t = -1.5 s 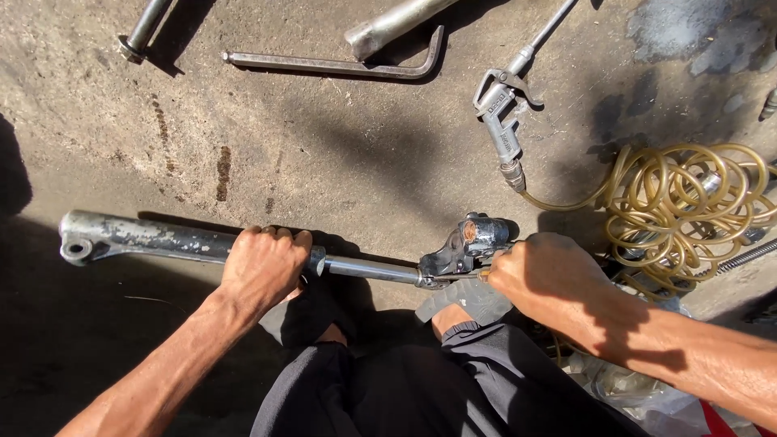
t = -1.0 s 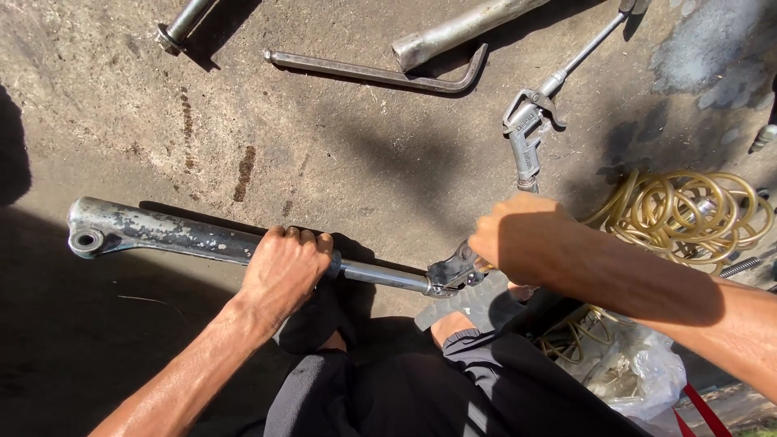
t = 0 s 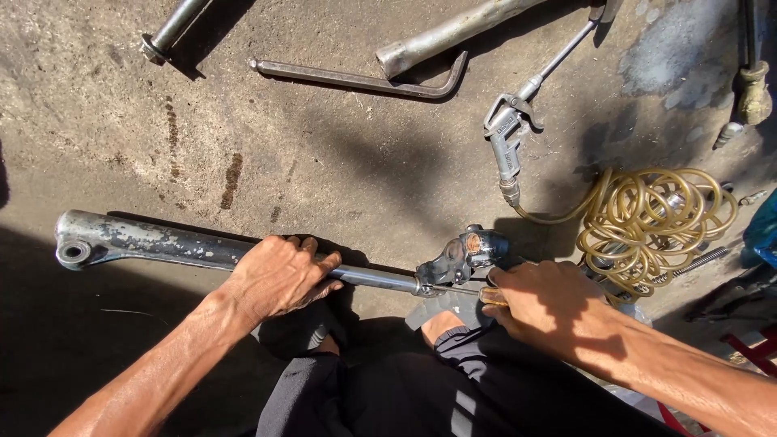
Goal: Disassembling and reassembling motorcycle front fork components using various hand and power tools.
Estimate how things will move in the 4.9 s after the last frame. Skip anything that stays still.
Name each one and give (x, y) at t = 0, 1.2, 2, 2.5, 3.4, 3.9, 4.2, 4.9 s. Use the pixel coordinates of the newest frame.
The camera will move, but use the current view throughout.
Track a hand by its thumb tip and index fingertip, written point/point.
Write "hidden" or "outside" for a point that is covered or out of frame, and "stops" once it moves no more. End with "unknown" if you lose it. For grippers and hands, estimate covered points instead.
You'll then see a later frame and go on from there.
motorcycle fork leg with steering stem: (352, 276) (357, 281) (364, 275) (377, 283) (429, 304) (428, 299) (429, 305) (430, 307)
short wooden-handled screwdriver: (486, 295) (486, 311) (488, 301) (482, 308) (475, 309) (471, 310) hidden hidden
left hand: (337, 287)/(335, 250) (351, 292)/(329, 263) (345, 289)/(342, 267) (363, 296)/(349, 268) (385, 295)/(395, 275) (376, 287)/(403, 271) stops
right hand: (487, 311)/(509, 291) (486, 322)/(520, 326) (502, 319)/(520, 308) (500, 329)/(514, 325) (495, 321)/(497, 329) (490, 328)/(506, 330) (493, 329)/(501, 340) (503, 334)/(504, 342)

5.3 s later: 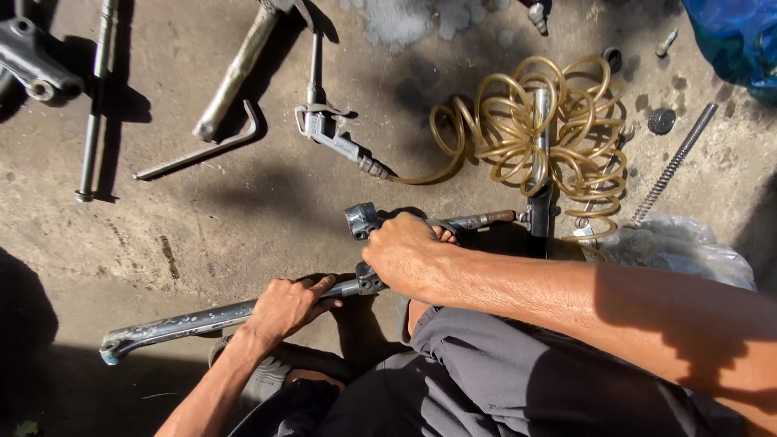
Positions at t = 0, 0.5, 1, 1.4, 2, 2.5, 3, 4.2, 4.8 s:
motorcycle fork leg with steering stem: (345, 288) (363, 262) (413, 213) (413, 213) (326, 292) (328, 288) (330, 291) (340, 289) (340, 289)
short wooden-handled screwdriver: hidden (381, 4) (360, 55) stops
small clamp bolt: hidden hidden outside outside (365, 286) (367, 284) (372, 284) hidden hidden
left hand: (335, 304)/(333, 278) (284, 286)/(273, 267) (265, 174)/(270, 163) (300, 206)/(306, 187) (293, 322)/(291, 291) (294, 310)/(293, 290) (307, 285)/(310, 283) outside outside
right hand: (386, 262)/(395, 261) (377, 22)/(393, 23) (481, 74)/(475, 73) outside (389, 299)/(374, 293) (392, 297)/(380, 285) (378, 284)/(399, 285) (399, 222)/(402, 191) (494, 109)/(489, 100)

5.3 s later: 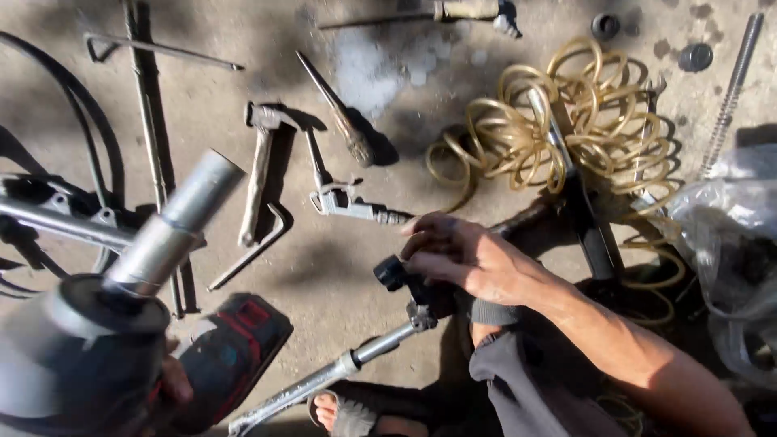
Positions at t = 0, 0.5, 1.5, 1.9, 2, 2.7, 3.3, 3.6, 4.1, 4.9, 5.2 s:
red and black cordless impact wrench: (121, 346) (364, 432) (456, 410) (458, 410) (458, 411) (456, 409) (461, 413) (408, 427) outside (56, 431) outside
left hand: (55, 399)/(103, 354) (344, 426)/(336, 397) (439, 414)/(458, 380) (439, 412)/(455, 376) (438, 413)/(454, 377) (438, 412)/(452, 379) (435, 419)/(452, 384) outside/(393, 390) (103, 422)/(91, 413) (113, 373)/(107, 370) (106, 411)/(80, 427)
right hand: (423, 262)/(410, 236) (412, 368)/(396, 362) (442, 343)/(424, 369) (445, 339)/(432, 365) (444, 339)/(431, 365) (441, 340)/(427, 363) (444, 340)/(441, 364) (421, 339)/(415, 372) (486, 241)/(498, 214) (529, 240)/(533, 234) (508, 214)/(503, 218)

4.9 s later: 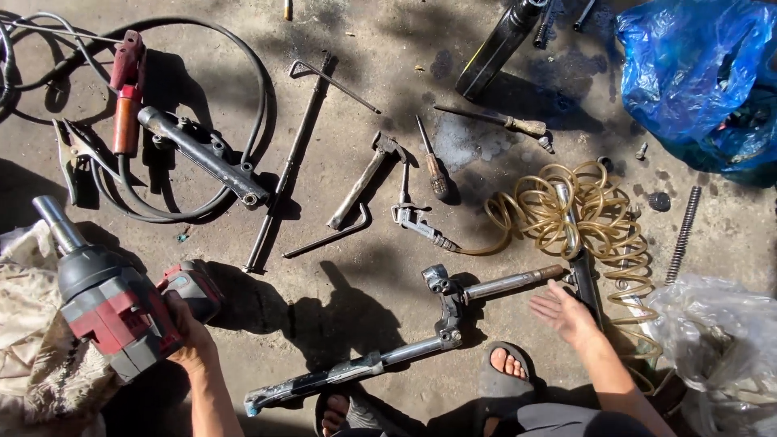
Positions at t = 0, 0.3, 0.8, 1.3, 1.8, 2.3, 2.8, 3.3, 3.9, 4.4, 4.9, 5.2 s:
motorcycle fork leg with steering stem: (419, 348) (423, 351) (419, 348) (427, 371) (434, 352) (592, 292) outside outside outside outside outside outside
large L-shaped hex key: (334, 237) (334, 237) (329, 238) (337, 269) (373, 348) (469, 258) (581, 384) (583, 353) (617, 353) (613, 362) (614, 385) (508, 337)
left hand: (167, 296)/(166, 290) (171, 312)/(141, 319) (327, 264)/(330, 242) (327, 282)/(323, 279) (365, 362)/(361, 365) (468, 283)/(456, 294) (521, 380)/(544, 316) (537, 349)/(577, 308) (511, 331)/(602, 309) (557, 338)/(604, 301) (562, 358)/(587, 295) (551, 358)/(514, 268)
right hand: (548, 280)/(546, 287) (529, 263)/(524, 268) (514, 284)/(510, 273) (540, 319)/(536, 299) (519, 292)/(512, 317) (721, 187)/(710, 234) outside outside outside outside outside (726, 277)/outside

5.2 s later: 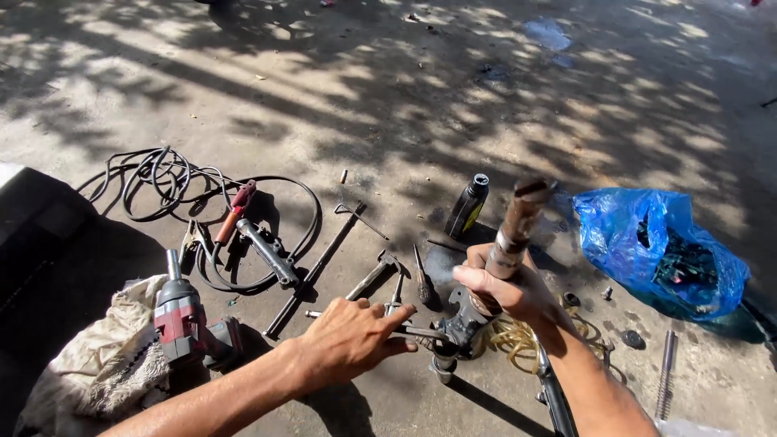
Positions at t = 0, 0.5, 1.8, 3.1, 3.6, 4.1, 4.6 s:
motorcycle fork leg with steering stem: (467, 322) (460, 279) (398, 354) (402, 352) (439, 328) stops
large L-shaped hex key: (395, 329) (400, 318) (379, 382) (376, 380) stops
left hand: (421, 352)/(419, 311) (426, 341)/(389, 359) (368, 381)/(362, 393) (365, 381)/(367, 382) (497, 436)/(487, 385) (467, 411)/(476, 371) (365, 367)/(358, 343)
right hand: (456, 277)/(491, 294) (437, 256)/(469, 284) (394, 328)/(402, 337) (392, 329)/(400, 332) (470, 290)/(455, 299) (501, 289)/(500, 293) (436, 349)/(443, 330)

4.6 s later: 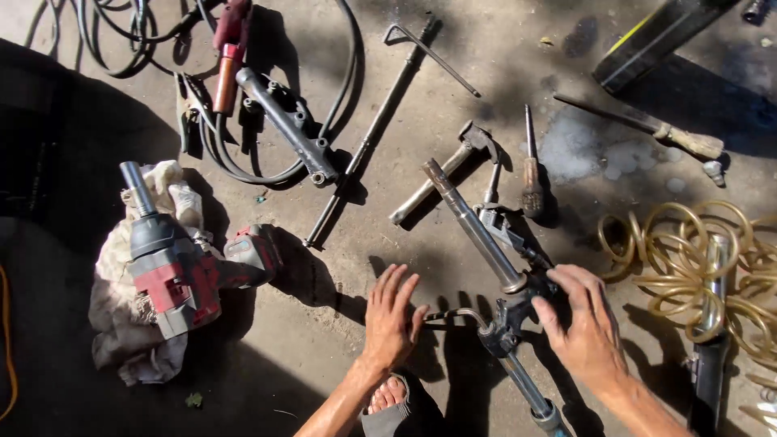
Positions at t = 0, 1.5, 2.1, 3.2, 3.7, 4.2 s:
motorcycle fork leg with steering stem: (507, 322) (510, 367) (512, 379) (489, 318) (482, 311) (490, 306)
large L-shaped hex key: (443, 316) (444, 362) (446, 375) (444, 317) (437, 313) (438, 313)
left hand: (428, 307)/(418, 277) (439, 368)/(447, 356) (438, 385)/(447, 364) (446, 330)/(450, 332) (437, 324)/(442, 328) (438, 324)/(443, 323)
right hand: (539, 304)/(556, 270) (465, 293)/(483, 297) (469, 307)/(490, 314) (445, 260)/(469, 250) (440, 253)/(462, 247) (494, 243)/(509, 232)

